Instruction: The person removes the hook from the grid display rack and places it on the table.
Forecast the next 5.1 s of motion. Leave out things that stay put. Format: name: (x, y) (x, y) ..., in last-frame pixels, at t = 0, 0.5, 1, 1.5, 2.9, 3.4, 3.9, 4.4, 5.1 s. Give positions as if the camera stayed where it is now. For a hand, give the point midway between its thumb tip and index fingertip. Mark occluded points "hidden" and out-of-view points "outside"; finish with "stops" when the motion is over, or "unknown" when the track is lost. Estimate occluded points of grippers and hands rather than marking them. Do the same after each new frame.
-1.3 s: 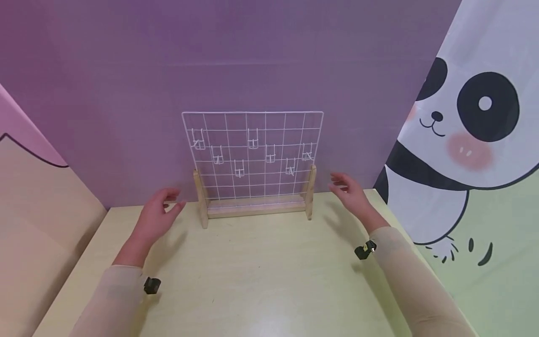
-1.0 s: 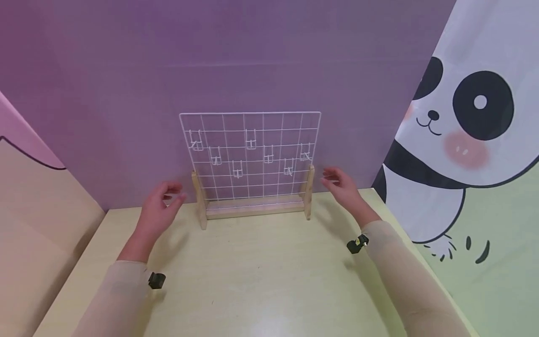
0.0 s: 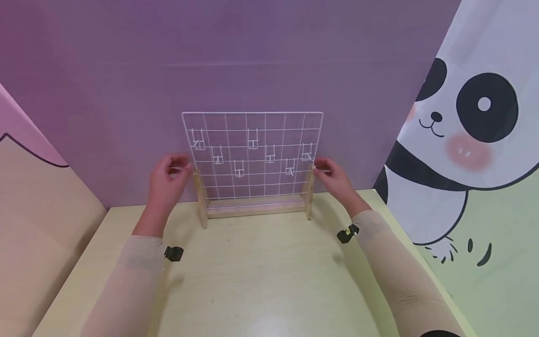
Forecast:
white wire hook: (198, 142) (198, 142) (198, 142) (198, 142) (201, 138) (195, 143) (191, 155) (196, 166) (210, 183)
left hand: (185, 162) (185, 152) (189, 146) (189, 146) (189, 137) (184, 142) (178, 152) (184, 164) (198, 181)

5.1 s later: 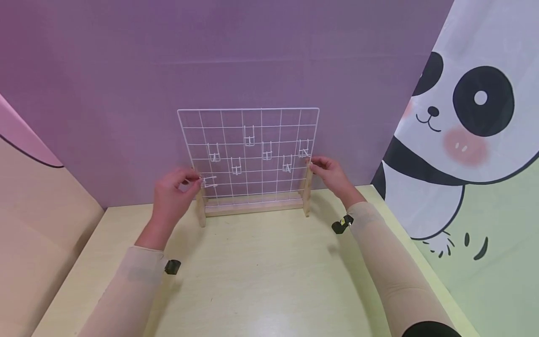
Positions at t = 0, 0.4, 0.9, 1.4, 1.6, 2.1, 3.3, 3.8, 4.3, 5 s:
white wire hook: (207, 182) (212, 191) (215, 197) (218, 205) (219, 207) (221, 212) (223, 218) stops
left hand: (194, 179) (200, 187) (204, 197) (207, 205) (208, 209) (210, 216) (214, 225) stops

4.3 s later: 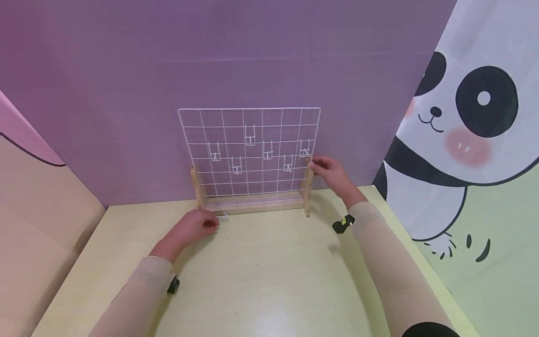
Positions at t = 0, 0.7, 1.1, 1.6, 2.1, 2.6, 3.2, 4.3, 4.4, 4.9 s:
left hand: (212, 226) (211, 224) (213, 216) (213, 203) (207, 182) (203, 168) (208, 161) (206, 154) stops

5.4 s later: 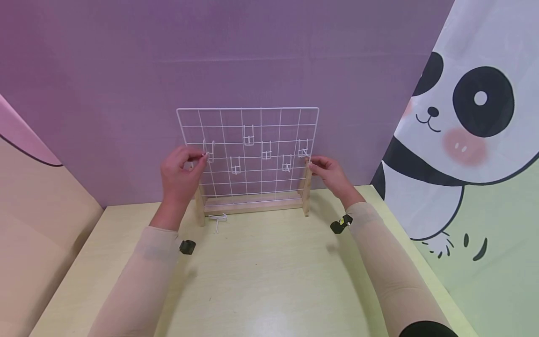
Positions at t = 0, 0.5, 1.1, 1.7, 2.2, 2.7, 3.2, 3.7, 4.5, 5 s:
white wire hook: (209, 154) (208, 163) (210, 172) (216, 180) (225, 188) (234, 193) (239, 200) (242, 206) (242, 212) (241, 214)
left hand: (201, 156) (200, 164) (201, 173) (207, 185) (215, 191) (224, 197) (228, 201) (231, 208) (231, 214) (230, 215)

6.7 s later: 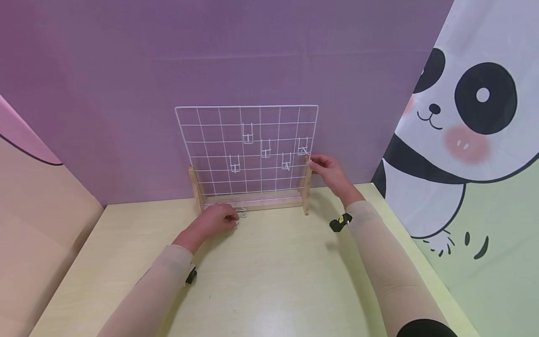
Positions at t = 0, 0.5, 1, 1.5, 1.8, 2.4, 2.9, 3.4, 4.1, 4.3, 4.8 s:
left hand: (231, 222) (230, 222) (229, 221) (230, 216) (230, 209) (227, 182) (229, 174) (230, 174) (226, 166) stops

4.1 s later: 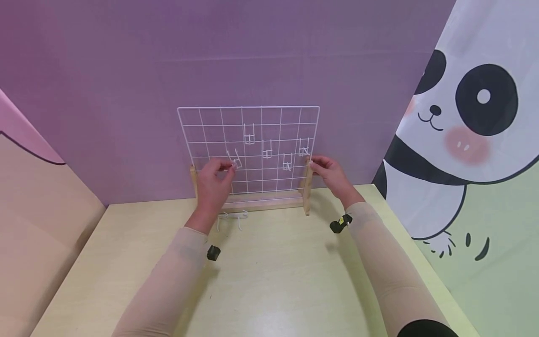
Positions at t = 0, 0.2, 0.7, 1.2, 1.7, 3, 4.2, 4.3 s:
white wire hook: (236, 161) (236, 160) (236, 160) (239, 165) (246, 170) (255, 179) (259, 195) (260, 196)
left hand: (228, 167) (228, 166) (228, 166) (230, 170) (235, 173) (242, 180) (248, 199) (248, 200)

